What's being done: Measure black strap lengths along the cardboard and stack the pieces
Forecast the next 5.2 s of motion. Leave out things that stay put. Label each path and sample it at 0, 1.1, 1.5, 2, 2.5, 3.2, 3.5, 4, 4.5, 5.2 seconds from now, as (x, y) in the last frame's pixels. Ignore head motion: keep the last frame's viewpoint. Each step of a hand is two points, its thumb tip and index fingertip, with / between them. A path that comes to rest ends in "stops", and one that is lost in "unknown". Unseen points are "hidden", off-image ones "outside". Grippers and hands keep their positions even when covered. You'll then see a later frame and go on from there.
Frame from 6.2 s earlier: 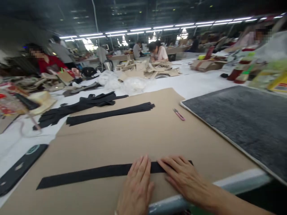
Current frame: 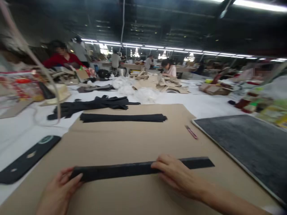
black fabric strap: (141, 168) (147, 165) (146, 165) (145, 164) (141, 163) (140, 162) (144, 162) (146, 163) (145, 163) (148, 162)
left hand: (82, 170)/(77, 167) (69, 198)/(80, 178) (70, 197)/(77, 179) (70, 197)/(76, 179) (66, 196)/(71, 179) (65, 195)/(73, 177) (66, 195)/(73, 179) (73, 186)/(83, 169) (79, 188)/(88, 170) (91, 178)/(98, 165)
right hand: (161, 172)/(153, 170) (83, 173)/(79, 173) (84, 171)/(76, 173) (85, 175)/(78, 177) (81, 178)/(77, 177) (83, 177)/(72, 170) (89, 172)/(89, 175) (92, 174)/(94, 174) (103, 172)/(103, 172) (116, 170)/(116, 171)

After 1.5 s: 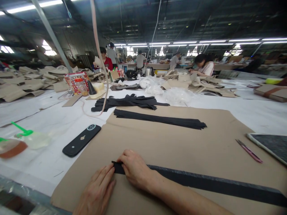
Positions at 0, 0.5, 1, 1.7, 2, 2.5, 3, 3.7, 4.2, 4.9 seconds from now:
black fabric strap: (197, 181) (197, 181) (193, 178) (192, 177) (195, 178) (195, 179) (192, 178) (195, 178) (185, 178) (179, 178)
left hand: (112, 183)/(117, 169) (112, 183)/(116, 169) (110, 181)/(113, 168) (109, 181)/(115, 166) (110, 180)/(115, 168) (115, 175)/(122, 162) (119, 178)/(127, 164) (131, 173)/(137, 162) (140, 179)/(149, 167) (133, 176)/(150, 167)
right hand: (123, 164)/(117, 164) (125, 168)/(119, 168) (122, 170)/(118, 167) (123, 169)/(115, 160) (128, 166)/(128, 169) (131, 170)/(131, 169) (142, 171)/(141, 171) (155, 173)/(154, 174) (162, 175)/(164, 177) (183, 178)/(184, 181)

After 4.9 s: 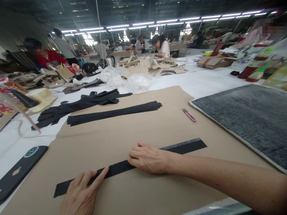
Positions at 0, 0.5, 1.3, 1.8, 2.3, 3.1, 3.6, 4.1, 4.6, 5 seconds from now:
black fabric strap: (135, 163) (138, 162) (155, 157) (162, 155) (142, 167) (140, 171) (133, 171) (137, 172) (134, 172) (133, 172)
right hand: (134, 164)/(136, 165) (149, 159)/(150, 160) (165, 157)/(166, 156) (179, 152)/(175, 151) (187, 168)/(181, 168) (177, 170)/(181, 171) (173, 172)/(172, 163) (164, 161)/(167, 161) (164, 156)/(165, 157) (160, 166)/(163, 167)

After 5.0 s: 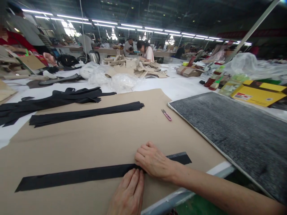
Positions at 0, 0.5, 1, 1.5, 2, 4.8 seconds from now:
black fabric strap: (110, 171) (116, 171) (119, 170) (122, 168) (112, 170) (131, 169)
left hand: (137, 189)/(144, 174) (130, 190)/(138, 177) (77, 187)/(92, 168) (61, 193)/(82, 169) outside/(26, 177) unknown
right hand: (137, 162)/(140, 163) (143, 163)/(139, 164) (146, 160)/(141, 164) (152, 159)/(141, 162) (151, 160)/(140, 161) (164, 164)/(159, 161)

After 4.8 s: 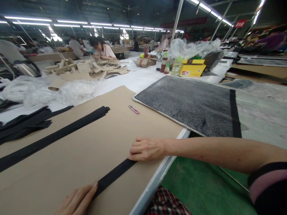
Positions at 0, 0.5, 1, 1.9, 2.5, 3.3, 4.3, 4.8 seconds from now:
black fabric strap: (101, 186) (108, 181) (97, 190) outside outside (18, 197) (33, 140) (32, 143)
right hand: (135, 160)/(132, 158) (144, 154)/(140, 153) (138, 154)/(127, 152) outside/(94, 182) (128, 182)/(117, 164) (113, 145)/(109, 144) (92, 115)/(87, 110) (153, 120)/(149, 122)

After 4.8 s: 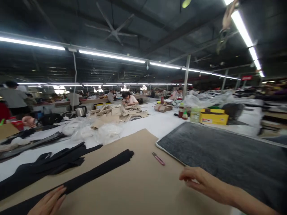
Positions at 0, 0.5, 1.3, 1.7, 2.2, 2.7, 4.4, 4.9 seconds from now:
right hand: (185, 178)/(179, 181) outside outside outside unknown

